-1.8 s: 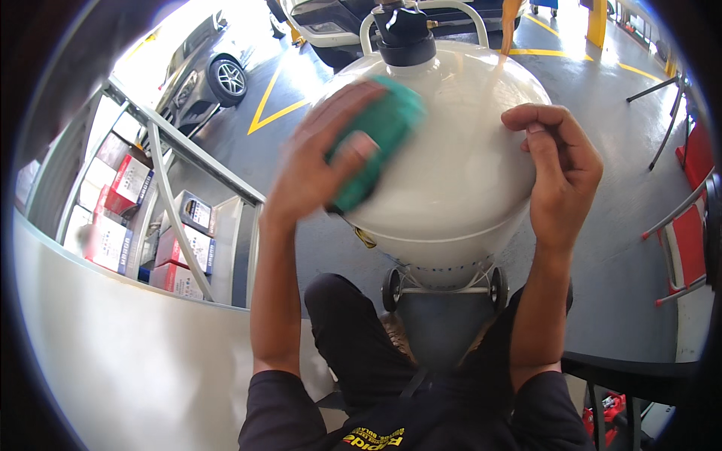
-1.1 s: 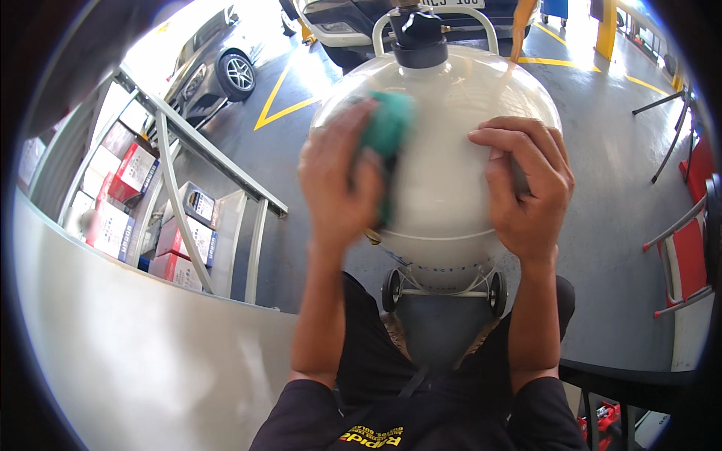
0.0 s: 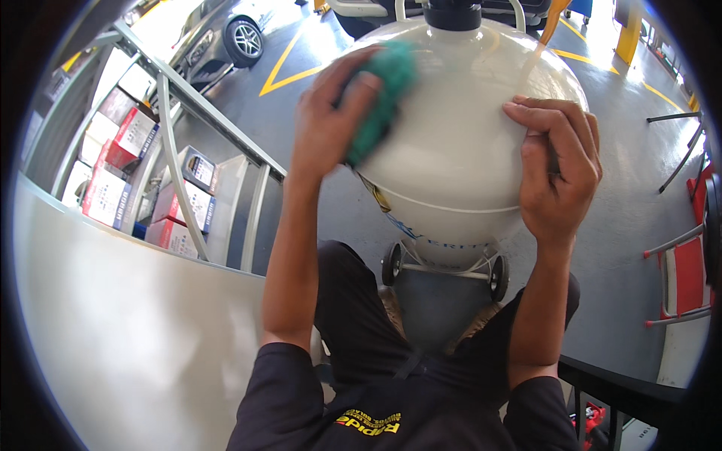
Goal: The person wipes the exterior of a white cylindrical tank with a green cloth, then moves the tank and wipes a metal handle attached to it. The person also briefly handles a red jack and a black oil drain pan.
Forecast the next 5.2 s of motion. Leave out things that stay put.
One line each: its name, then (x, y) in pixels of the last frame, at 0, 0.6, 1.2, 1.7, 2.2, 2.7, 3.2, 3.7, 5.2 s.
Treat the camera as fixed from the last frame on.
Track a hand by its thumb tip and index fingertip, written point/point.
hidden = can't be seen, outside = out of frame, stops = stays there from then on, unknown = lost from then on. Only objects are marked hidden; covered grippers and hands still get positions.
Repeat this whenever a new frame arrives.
green cloth: (381, 99) (342, 64) (466, 126) (485, 163) (380, 110) (360, 98) (354, 96) (402, 109) (517, 101)
left hand: (382, 93)/(384, 63) (354, 67)/(351, 40) (433, 142)/(452, 71) (453, 173)/(478, 101) (387, 118)/(395, 65) (367, 108)/(372, 64) (354, 96)/(366, 60) (388, 124)/(414, 74) (420, 90)/(439, 49)
right hand: (537, 133)/(517, 114) (531, 140)/(511, 118) (540, 138)/(528, 127) (537, 138)/(530, 128) (535, 136)/(529, 129) (535, 135)/(529, 129) (537, 140)/(526, 132) (540, 139)/(531, 131) (529, 109)/(534, 77)

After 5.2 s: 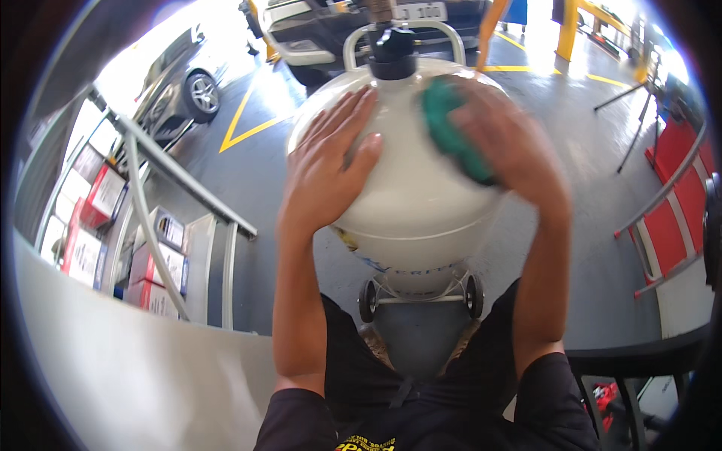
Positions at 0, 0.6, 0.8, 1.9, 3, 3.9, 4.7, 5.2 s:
green cloth: (451, 130) (440, 176) (464, 103) (478, 247) (471, 232) (418, 151) (424, 148) (421, 177)
left hand: (365, 137)/(378, 96) (352, 141)/(367, 103) (351, 133)/(368, 96) (347, 123)/(357, 91) (327, 129)/(338, 96) (347, 144)/(361, 101) (350, 154)/(362, 106) (346, 157)/(359, 108)
right hand: (462, 134)/(464, 104) (393, 205)/(381, 165) (461, 90)/(447, 72) (470, 253)/(480, 238) (462, 235)/(481, 211) (392, 163)/(389, 111) (413, 165)/(400, 115) (405, 210)/(388, 151)

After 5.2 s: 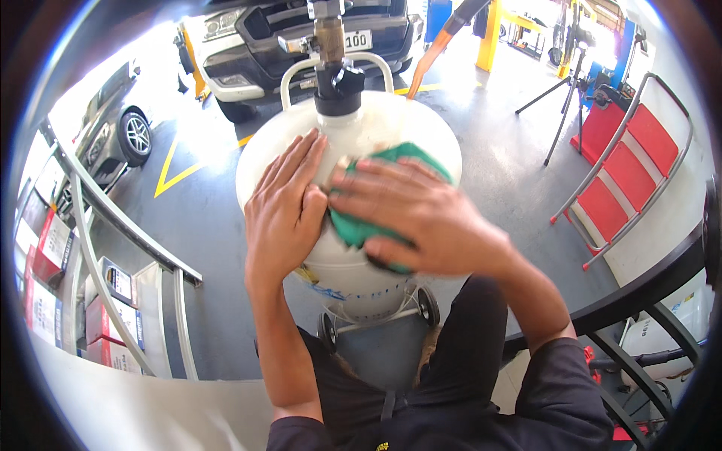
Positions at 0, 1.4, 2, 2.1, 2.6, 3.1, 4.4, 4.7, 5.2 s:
green cloth: (384, 197) (421, 141) (436, 128) (455, 124) (414, 155) (402, 127) (394, 205) (326, 169) (251, 117)
left hand: (312, 186)/(320, 139) (310, 187)/(323, 139) (308, 187)/(322, 139) (309, 185)/(322, 136) (308, 185)/(322, 137) (311, 180)/(321, 136) (385, 222)/(396, 179) (323, 182)/(328, 143) (251, 115)/(250, 106)
right hand: (373, 228)/(351, 177) (407, 160)/(394, 130) (439, 134)/(431, 118) (458, 131)/(441, 124) (383, 184)/(380, 141) (381, 143)/(385, 111) (439, 155)/(425, 150) (437, 161)/(424, 152) (440, 163)/(435, 158)

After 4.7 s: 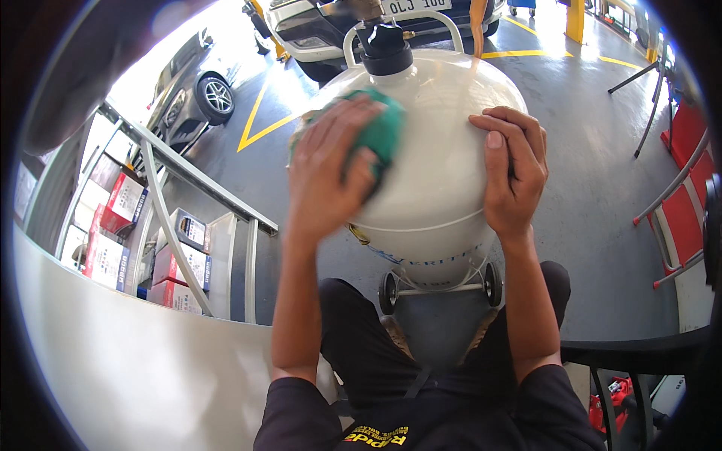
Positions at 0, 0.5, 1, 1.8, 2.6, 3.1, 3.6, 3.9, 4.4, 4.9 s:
green cloth: (370, 138) (308, 83) (374, 70) (583, 202) (623, 24) (650, 51) hidden hidden hidden hidden
red folding step ladder: (679, 220) (679, 220) (679, 220) (679, 220) (679, 220) (679, 220) (679, 220) (679, 220) (679, 220) (699, 202)
left hand: (366, 152)/(373, 110) (307, 81)/(307, 72) (377, 72)/(392, 51) (579, 171)/(572, 196) outside/(628, 26) unknown
right hand: (495, 135)/(481, 122) (508, 136)/(503, 129) (494, 160)/(490, 157) (541, 297)/(534, 297) unknown

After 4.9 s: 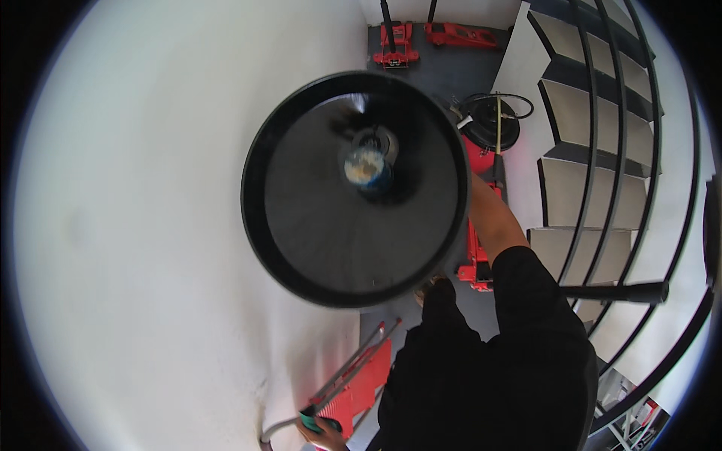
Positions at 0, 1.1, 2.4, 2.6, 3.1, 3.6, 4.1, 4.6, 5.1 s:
green cloth: (318, 423) (302, 411) (152, 372) (190, 402) (195, 422) (185, 411) (181, 399) (179, 395) (267, 430)
white wheeled oil drain tank with blue filter in its black pan: (378, 192) (371, 179) (422, 239) (412, 245) (417, 269) (443, 287) (430, 270) (436, 265) (452, 289)
red folding step ladder: (350, 389) (303, 419) (193, 345) (191, 358) (208, 385) (269, 367) (266, 340) (233, 343) (224, 426)
left hand: (315, 414)/(301, 412) (305, 410)/(290, 399) (157, 355)/(136, 358) (190, 380)/(169, 386) (178, 396)/(178, 412) (166, 386)/(168, 400) (162, 374)/(161, 387) (156, 384)/(174, 387) (233, 422)/(241, 404)
right hand: (422, 144)/(420, 132) (403, 116)/(391, 104) (430, 150)/(417, 142) (423, 156)/(408, 148) (439, 179)/(425, 168) (495, 203)/(489, 189) (522, 248)/(525, 229) (535, 292)/(549, 270) (527, 362)/(541, 352)

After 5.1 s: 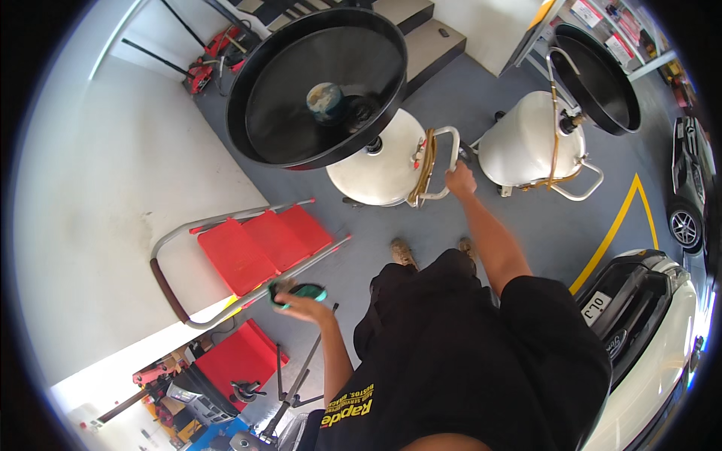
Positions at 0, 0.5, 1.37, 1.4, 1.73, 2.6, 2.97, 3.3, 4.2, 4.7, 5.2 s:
green cloth: (300, 293) (448, 224) (470, 272) (473, 274) (477, 287) (495, 298) (511, 287) hidden hidden hidden (497, 189)
white wheeled oil drain tank with empty black pan: (530, 141) (530, 141) (522, 134) (524, 136) (514, 133) (483, 141) (444, 133) (406, 136) (310, 189) (274, 205) (249, 207)
white wheeled oil drain tank with blue filter in its black pan: (378, 161) (406, 176) (439, 222) (441, 226) (449, 232) (438, 259) (447, 237) (444, 224) (440, 234) (435, 242) (432, 250)
left hand: (274, 295)/(274, 288) (452, 210)/(435, 203) (476, 272)/(465, 279) (477, 275)/(467, 282) (479, 286)/(472, 294) (499, 295)/(494, 300) (511, 288)/(508, 291) (518, 289)/(514, 292) (533, 245)/(533, 249) (500, 218)/(502, 221) (457, 204)/(460, 205)
right hand: (444, 169)/(453, 162) (452, 223)/(454, 221) (568, 170)/(573, 170) (569, 171)/(574, 171) (576, 160)/(577, 160) (543, 116)/(542, 115) (504, 92)/(503, 91) (459, 92)/(458, 90) (354, 180)/(353, 160) (319, 222)/(315, 208) (278, 243)/(281, 231)

